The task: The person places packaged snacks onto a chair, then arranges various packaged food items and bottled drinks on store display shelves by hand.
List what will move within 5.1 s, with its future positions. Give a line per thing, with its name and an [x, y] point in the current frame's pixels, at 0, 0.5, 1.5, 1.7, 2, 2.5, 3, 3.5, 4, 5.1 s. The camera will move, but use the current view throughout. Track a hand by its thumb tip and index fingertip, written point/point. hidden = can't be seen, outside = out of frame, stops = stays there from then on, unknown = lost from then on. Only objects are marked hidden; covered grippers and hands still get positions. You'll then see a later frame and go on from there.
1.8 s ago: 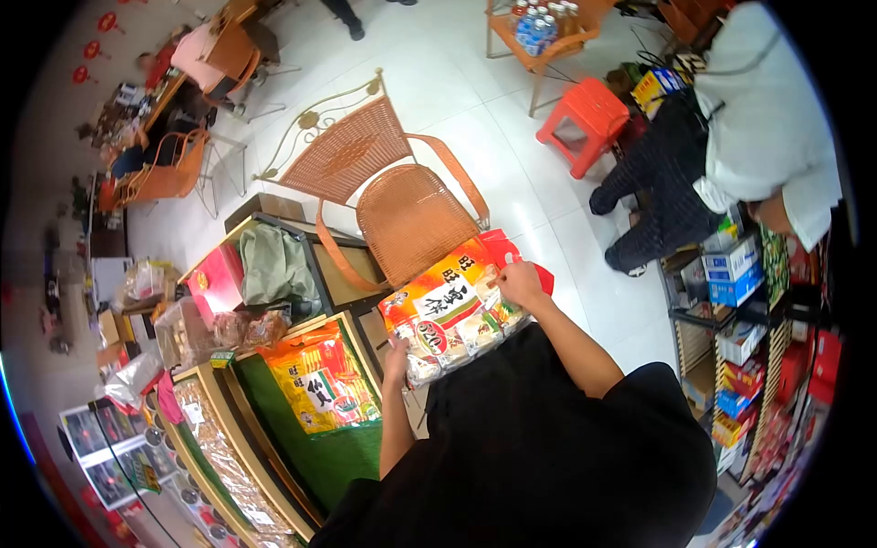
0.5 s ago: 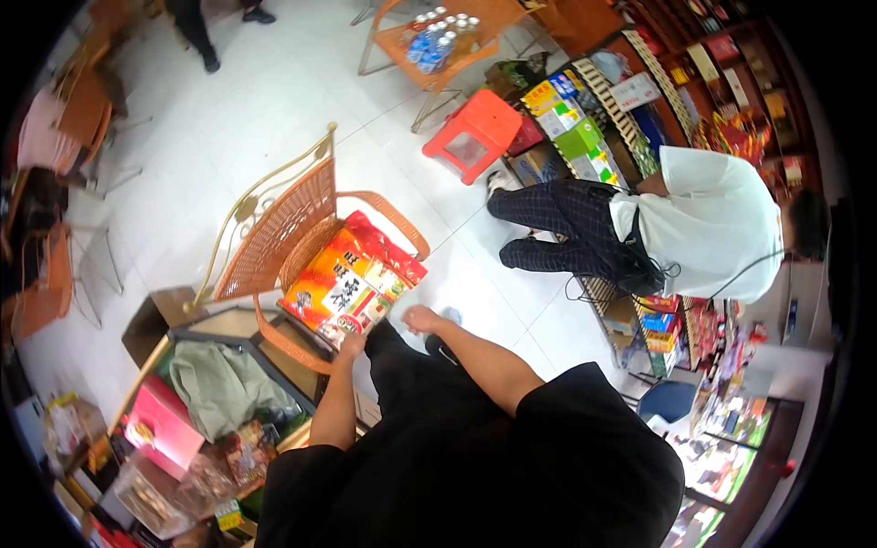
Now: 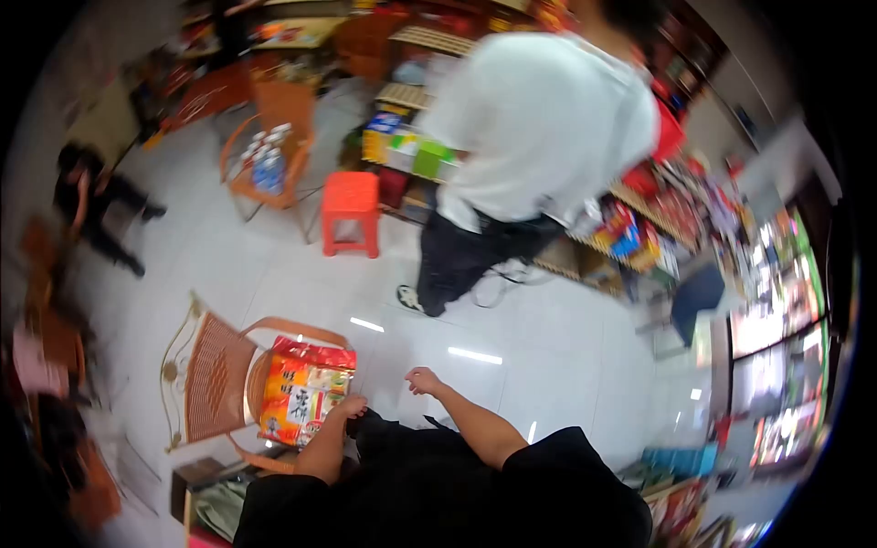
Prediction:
yellow rice cracker bag with orange top: outside outside outside outside outside outside outside outside outside [384, 445]
left hand: [368, 404]/[369, 407] [499, 408]/[498, 410] [530, 333]/[529, 337] [524, 345]/[522, 346] [523, 392]/[519, 390] [560, 515]/[555, 513] outside outside outside [343, 484]/[349, 486]
right hand: [408, 380]/[407, 382] [567, 462]/[564, 461] [553, 454]/[562, 458] [515, 499]/[516, 507] [441, 540]/[434, 544] outside outside outside outside [414, 401]/[413, 391]

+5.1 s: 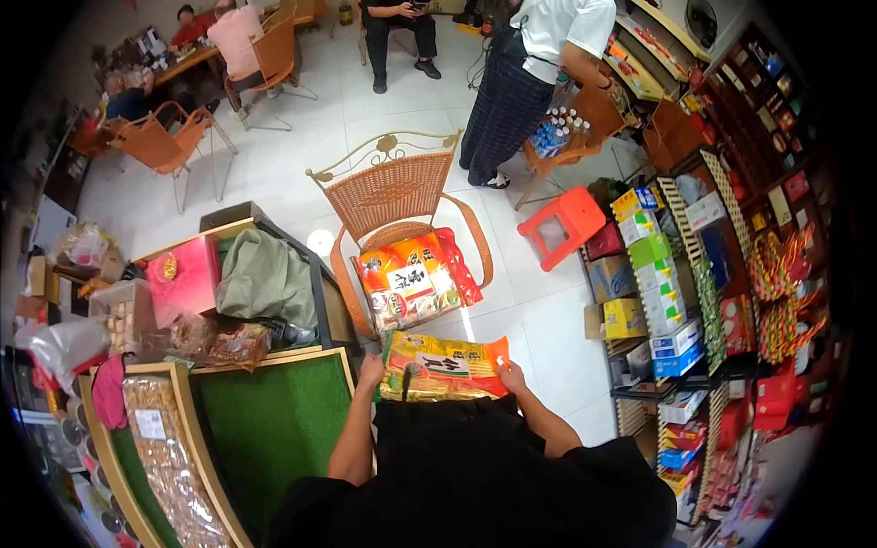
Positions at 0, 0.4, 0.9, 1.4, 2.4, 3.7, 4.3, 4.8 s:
yellow rice cracker bag with orange top: [443, 367] [424, 284] [415, 259] [417, 243] [412, 266] [410, 258] [414, 269] [414, 269]
left hand: [379, 353]/[377, 360] [357, 304]/[360, 310] [372, 297]/[370, 300] [375, 258]/[369, 270] [355, 289]/[355, 293] [358, 272]/[358, 278] [386, 291]/[387, 296] [360, 366]/[367, 370]
right hand: [497, 367]/[502, 362] [481, 279]/[480, 275] [454, 256]/[455, 255] [455, 248]/[456, 245] [454, 258]/[458, 252] [463, 233]/[460, 227] [487, 299]/[483, 297] [496, 271]/[495, 274]

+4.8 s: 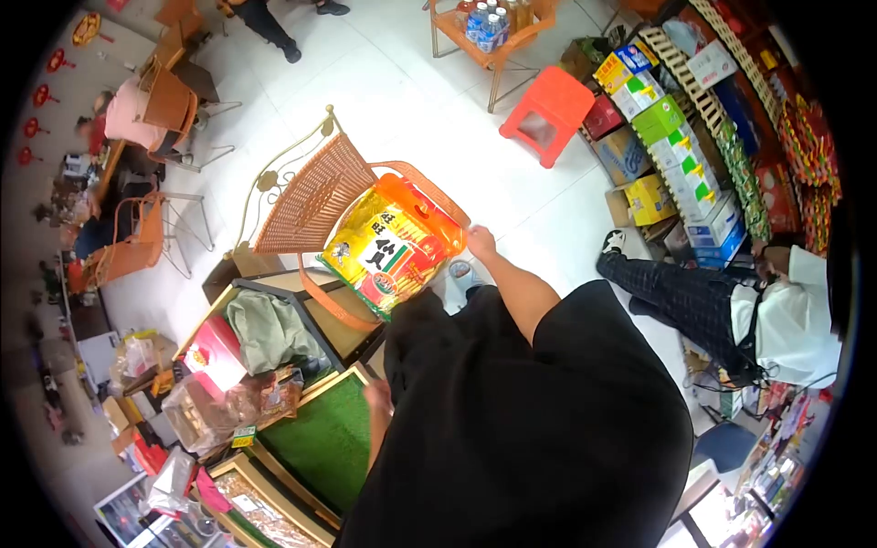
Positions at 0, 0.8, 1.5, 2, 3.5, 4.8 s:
amber drink bottle with white cap: hidden hidden [504, 540] [504, 540] [476, 523] outside
left hand: [372, 378]/[380, 378] [429, 399]/[434, 394] [561, 504]/[562, 498] [542, 531]/[544, 535] [482, 522]/[470, 533] outside
right hand: [465, 236]/[466, 238] [544, 338]/[542, 335] [456, 435]/[449, 435] [619, 346]/[620, 345] [479, 543]/[473, 542] outside

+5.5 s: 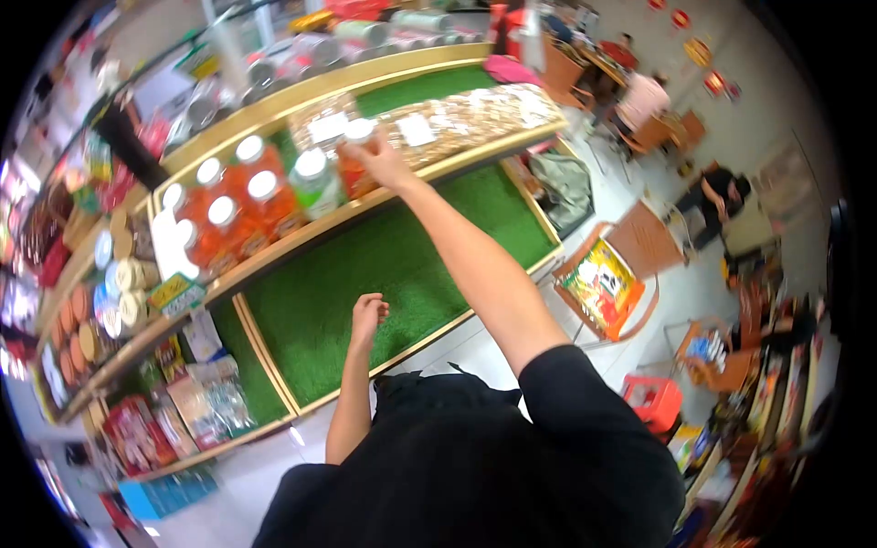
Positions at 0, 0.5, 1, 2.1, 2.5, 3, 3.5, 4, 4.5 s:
left hand: [382, 304]/[386, 298] [400, 351]/[407, 347] [433, 407]/[428, 409] [359, 426]/[352, 422] [429, 412]/[424, 408] [382, 437]/[381, 433] [369, 436]/[362, 435] outside unknown
right hand: [349, 154]/[368, 134] [530, 410]/[524, 409] [516, 487]/[516, 485] [464, 547]/[463, 544] outside outside outside outside outside

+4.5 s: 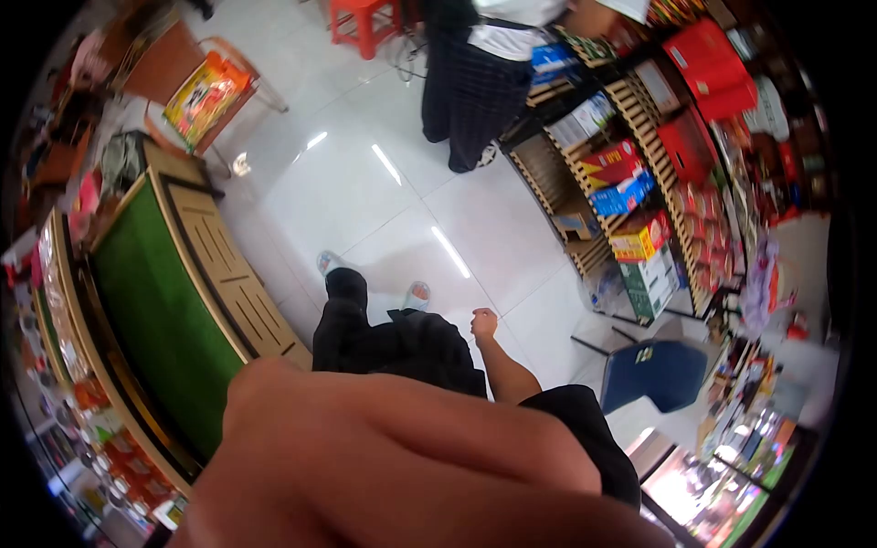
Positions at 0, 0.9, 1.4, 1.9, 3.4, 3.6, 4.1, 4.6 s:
right hand: [479, 311]/[474, 312] [309, 177]/[310, 180] [198, 144]/[198, 146] [34, 278]/[32, 278] [47, 318]/[47, 319] stops

